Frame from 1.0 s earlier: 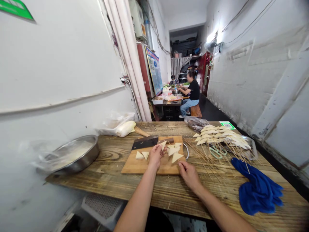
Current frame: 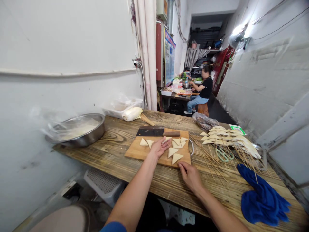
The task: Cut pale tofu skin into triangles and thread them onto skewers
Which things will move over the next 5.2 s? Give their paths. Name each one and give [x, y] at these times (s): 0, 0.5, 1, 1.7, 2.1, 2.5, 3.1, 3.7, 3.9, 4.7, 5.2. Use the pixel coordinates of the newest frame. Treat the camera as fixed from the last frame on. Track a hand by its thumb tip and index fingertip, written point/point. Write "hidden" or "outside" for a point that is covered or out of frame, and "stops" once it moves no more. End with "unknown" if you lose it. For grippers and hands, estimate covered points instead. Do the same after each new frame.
bamboo skewer with tofu triangles: [177, 162] [177, 161] [177, 161] [176, 160] [176, 159] [177, 157] [191, 150] [229, 134] [226, 134] hidden hidden
pale tofu skin triangle: [167, 139] [169, 140] [169, 141] [170, 141] [170, 141] [171, 141] [188, 135] [227, 126] [223, 128] hidden hidden
pale tofu skin triangle: hidden hidden hidden hidden hidden hidden hidden hidden hidden [179, 142] [174, 135]
left hand: [166, 138]/[165, 138] [167, 138]/[167, 139] [169, 139]/[168, 139] [170, 140]/[170, 140] [170, 140]/[171, 141] [170, 139]/[172, 140] [171, 143]/[171, 142] [172, 147]/[173, 144] [172, 147]/[173, 144] [183, 146]/[179, 140] [175, 137]/[175, 137]
right hand: [180, 164]/[176, 165] [180, 164]/[176, 165] [179, 164]/[175, 164] [178, 163]/[174, 164] [178, 162]/[174, 163] [178, 161]/[175, 162] [193, 154]/[189, 155] [231, 138]/[229, 138] [228, 137]/[227, 136] unknown

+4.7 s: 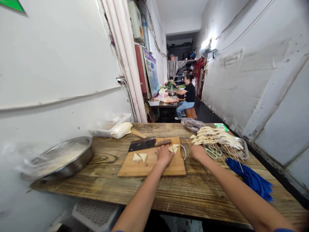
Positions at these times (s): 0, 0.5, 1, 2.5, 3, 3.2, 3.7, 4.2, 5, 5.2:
thin bamboo skewer: hidden [186, 163] [181, 168] [184, 164] [173, 167] stops
pale tofu skin triangle: [170, 149] [165, 144] [155, 147] [158, 147] [157, 148] [157, 148] [158, 148] stops
left hand: [175, 153]/[171, 148] [166, 145]/[166, 146] [162, 148]/[161, 144] [157, 149]/[156, 147] [155, 149]/[155, 148] [155, 149]/[155, 148] [156, 149]/[156, 148] stops

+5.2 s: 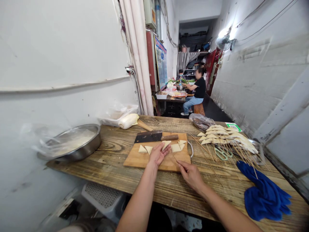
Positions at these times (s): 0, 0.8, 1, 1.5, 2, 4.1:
thin bamboo skewer: [177, 162] [176, 163] [176, 163] [175, 162] [175, 162] [195, 167]
pale tofu skin triangle: [166, 144] [167, 145] [168, 145] [168, 146] [168, 147] [190, 147]
left hand: [164, 143]/[164, 144] [165, 144]/[165, 145] [165, 144]/[165, 145] [166, 144]/[165, 145] [167, 145]/[166, 145] [174, 148]/[172, 139]
right hand: [180, 166]/[175, 161] [179, 165]/[174, 161] [178, 166]/[174, 162] [178, 165]/[173, 161] [177, 165]/[173, 161] [190, 151]/[186, 153]

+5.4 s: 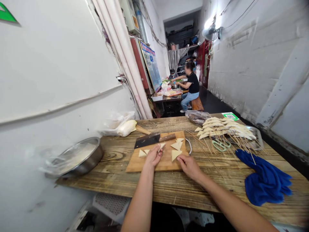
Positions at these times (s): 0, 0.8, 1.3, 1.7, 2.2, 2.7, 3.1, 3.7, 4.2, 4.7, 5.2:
thin bamboo skewer: [181, 160] [178, 163] [178, 163] [178, 163] [177, 162] [178, 162] [178, 162] [179, 161] [191, 153] [189, 152] [178, 161]
pale tofu skin triangle: [176, 154] [174, 159] [174, 159] [174, 159] [174, 159] [174, 158] [174, 157] [175, 155] [186, 144] [185, 145] [175, 157]
pale tofu skin triangle: [162, 146] [162, 146] [162, 147] [163, 147] [165, 147] [166, 146] [167, 146] [170, 147] [183, 136] [182, 138] [169, 151]
pale tofu skin triangle: [176, 146] [176, 146] [176, 146] [176, 146] [176, 146] [176, 146] [176, 146] [176, 146] [176, 146] [176, 148] [162, 144]
left hand: [161, 145]/[161, 145] [160, 145]/[160, 145] [161, 145]/[161, 146] [162, 146]/[162, 146] [163, 147]/[164, 146] [164, 145]/[165, 145] [166, 145]/[166, 145] [169, 146]/[170, 145] [172, 145]/[170, 142] [177, 150]/[175, 149] [161, 144]/[160, 144]
right hand: [178, 159]/[178, 164] [177, 163]/[176, 168] [177, 163]/[176, 168] [177, 163]/[176, 168] [177, 163]/[177, 168] [178, 162]/[177, 165] [178, 162]/[177, 164] [178, 160]/[177, 163] [188, 148]/[185, 150] [188, 149]/[185, 152] [178, 162]/[178, 165]

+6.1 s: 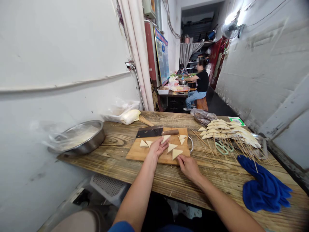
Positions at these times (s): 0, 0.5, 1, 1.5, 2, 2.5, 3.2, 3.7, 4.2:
thin bamboo skewer: [179, 158] [179, 157] [178, 156] [178, 157] [178, 156] [182, 153] [181, 152] [179, 153] [178, 153]
pale tofu skin triangle: [176, 153] [176, 153] [176, 152] [175, 153] [175, 151] [181, 148] [179, 147] [177, 148] [176, 150]
pale tofu skin triangle: [171, 147] [172, 147] [171, 146] [171, 147] [172, 145] [176, 141] [174, 139] [174, 141] [172, 142]
pale tofu skin triangle: [166, 139] [167, 139] [168, 139] [168, 140] [169, 140] [174, 135] [172, 134] [170, 135] [169, 136]
left hand: [164, 138]/[163, 138] [165, 138]/[165, 138] [166, 138]/[167, 138] [167, 139]/[168, 139] [167, 139]/[168, 139] [179, 144]/[180, 144] [177, 142]/[178, 143] [173, 139]/[173, 138] [167, 134]/[167, 134]
right hand: [179, 158]/[177, 161] [179, 158]/[178, 162] [179, 157]/[178, 161] [179, 158]/[177, 161] [179, 156]/[177, 159] [182, 153]/[179, 155] [181, 154]/[178, 155] [180, 156]/[177, 158] [180, 156]/[177, 159]

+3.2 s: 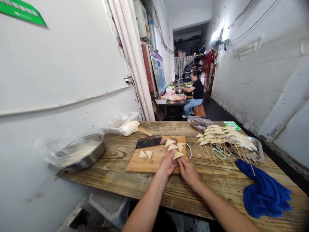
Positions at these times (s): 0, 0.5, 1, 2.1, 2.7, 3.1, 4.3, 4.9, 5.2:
thin bamboo skewer: [179, 160] [177, 161] [176, 162] [200, 145] hidden hidden hidden hidden hidden
pale tofu skin triangle: [177, 155] [175, 157] [174, 158] [198, 141] hidden hidden hidden hidden hidden
pale tofu skin triangle: [172, 147] [172, 149] [170, 151] [197, 136] hidden hidden hidden hidden hidden
pale tofu skin triangle: [169, 142] [167, 144] [167, 144] [195, 131] hidden hidden hidden hidden hidden
thin bamboo skewer: hidden hidden hidden hidden hidden hidden [184, 165] [190, 164] [197, 179]
pale tofu skin triangle: hidden hidden hidden [181, 145] [181, 145] [182, 145] [164, 146] stops
left hand: [175, 150]/[176, 151] [171, 147]/[171, 147] [165, 143]/[165, 143] [168, 151]/[166, 147] [168, 152]/[169, 149] [182, 148]/[183, 146] [165, 148]/[165, 147] [162, 147]/[162, 145] [161, 146]/[162, 144]
right hand: [180, 162]/[176, 163] [179, 163]/[176, 166] [178, 164]/[176, 168] [200, 147]/[199, 150] [200, 150]/[201, 152] unknown

